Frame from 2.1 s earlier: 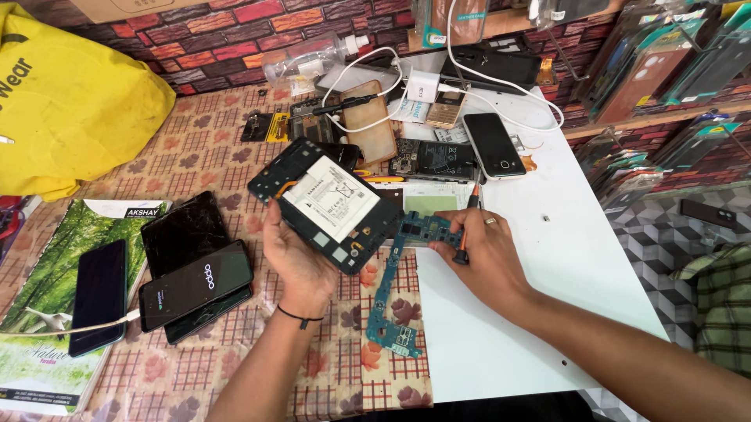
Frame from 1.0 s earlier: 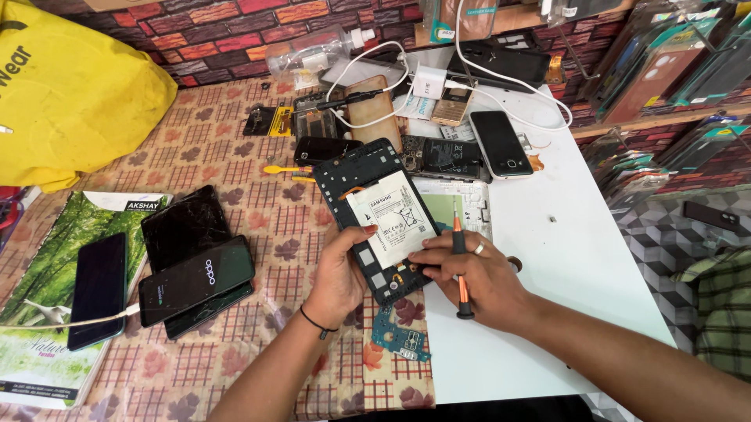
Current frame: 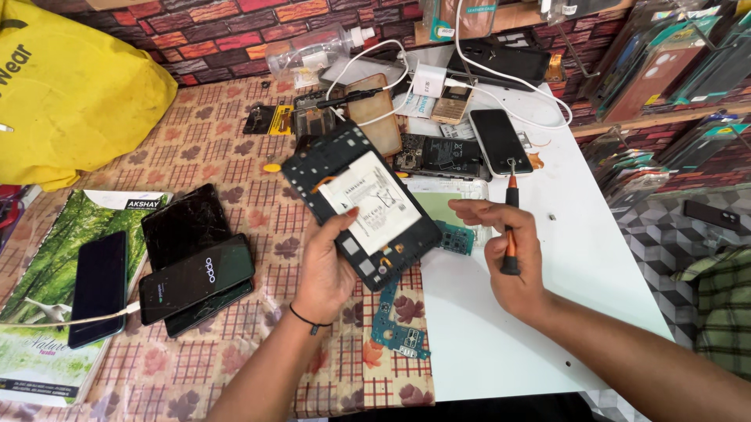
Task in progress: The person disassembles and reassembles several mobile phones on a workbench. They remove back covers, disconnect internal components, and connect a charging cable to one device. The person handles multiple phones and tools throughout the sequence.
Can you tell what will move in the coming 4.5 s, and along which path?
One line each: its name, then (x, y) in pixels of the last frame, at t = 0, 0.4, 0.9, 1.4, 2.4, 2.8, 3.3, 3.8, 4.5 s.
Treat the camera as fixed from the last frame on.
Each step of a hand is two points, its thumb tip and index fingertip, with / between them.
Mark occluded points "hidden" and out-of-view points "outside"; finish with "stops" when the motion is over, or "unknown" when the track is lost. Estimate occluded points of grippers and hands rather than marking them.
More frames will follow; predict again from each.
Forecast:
opened black tablet with white Samsung battery: (361, 204) (397, 220) (410, 225) (437, 249) (447, 253) (446, 253) (446, 252) (439, 248) (404, 218)
orange and black screwdriver: (512, 219) (496, 222) (509, 216) (521, 235) (507, 275) (507, 274) (580, 251) (556, 216) (515, 220)
left hand: (351, 217)/(353, 190) (390, 231)/(390, 204) (407, 242)/(416, 221) (431, 270)/(441, 253) (438, 280)/(446, 265) (438, 279)/(445, 266) (435, 274)/(440, 256) (429, 266)/(433, 241) (392, 237)/(390, 205)
right hand: (493, 236)/(483, 216) (456, 238)/(468, 221) (456, 233)/(478, 211) (454, 247)/(475, 238) (454, 267)/(465, 270) (450, 265)/(465, 269) (490, 243)/(524, 255) (513, 213)/(539, 209) (472, 229)/(493, 215)

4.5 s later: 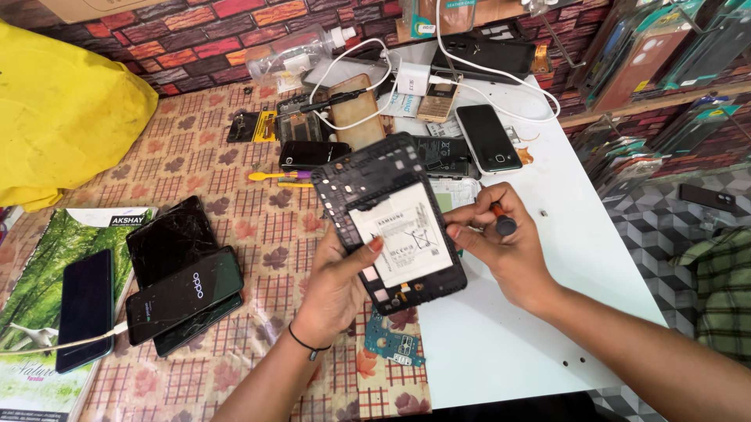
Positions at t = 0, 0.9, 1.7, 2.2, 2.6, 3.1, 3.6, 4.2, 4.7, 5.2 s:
opened black tablet with white Samsung battery: (390, 223) (351, 205) (359, 206) (359, 205) (359, 206) (357, 196) (357, 195) (355, 195) (350, 198) (334, 197)
orange and black screwdriver: (501, 219) (479, 213) (482, 210) (486, 207) (486, 208) (490, 207) (492, 208) (494, 206) (487, 215) (462, 205)
left hand: (378, 242)/(375, 210) (336, 219)/(326, 187) (350, 226)/(337, 189) (364, 248)/(342, 195) (363, 246)/(344, 196) (365, 248)/(344, 190) (365, 247)/(345, 190) (366, 245)/(342, 187) (355, 235)/(337, 189) (335, 223)/(320, 186)
right hand: (459, 230)/(479, 215) (447, 236)/(457, 217) (453, 228)/(464, 212) (457, 223)/(468, 208) (457, 223)/(467, 208) (458, 222)/(473, 209) (459, 223)/(474, 210) (473, 205)/(479, 199) (471, 202)/(457, 202) (479, 242)/(445, 221)

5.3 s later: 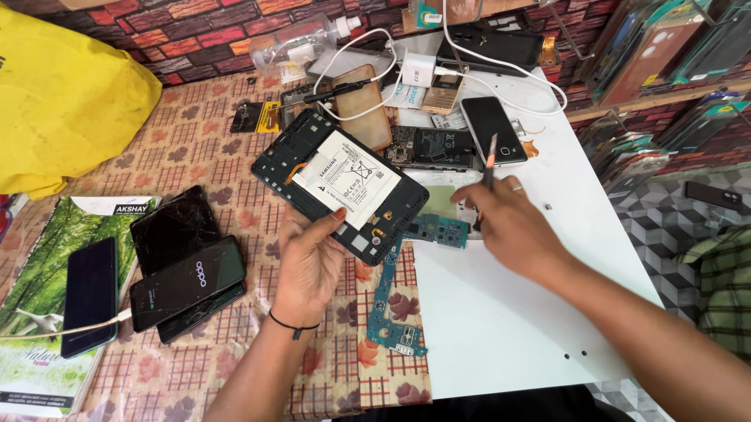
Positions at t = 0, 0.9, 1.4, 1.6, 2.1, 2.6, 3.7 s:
opened black tablet with white Samsung battery: (340, 186) (344, 188) (344, 189) (343, 189) (339, 189) (298, 181) (414, 254)
blue L-shaped circuit board: (388, 270) (388, 270) (388, 270) (388, 270) (390, 270) (411, 209) (425, 189)
orange and black screwdriver: (487, 179) hidden hidden hidden (515, 205) hidden hidden
left hand: (340, 214)/(325, 176) (344, 215)/(327, 176) (344, 216)/(331, 180) (343, 216)/(327, 177) (339, 215)/(326, 179) (296, 199)/(290, 176) (390, 250)/(373, 204)
right hand: (489, 224)/(460, 199) (499, 221)/(502, 199) (500, 211)/(514, 199) (488, 204)/(504, 186) (431, 250)/(429, 211) (472, 194)/(479, 166) (480, 183)/(491, 158)

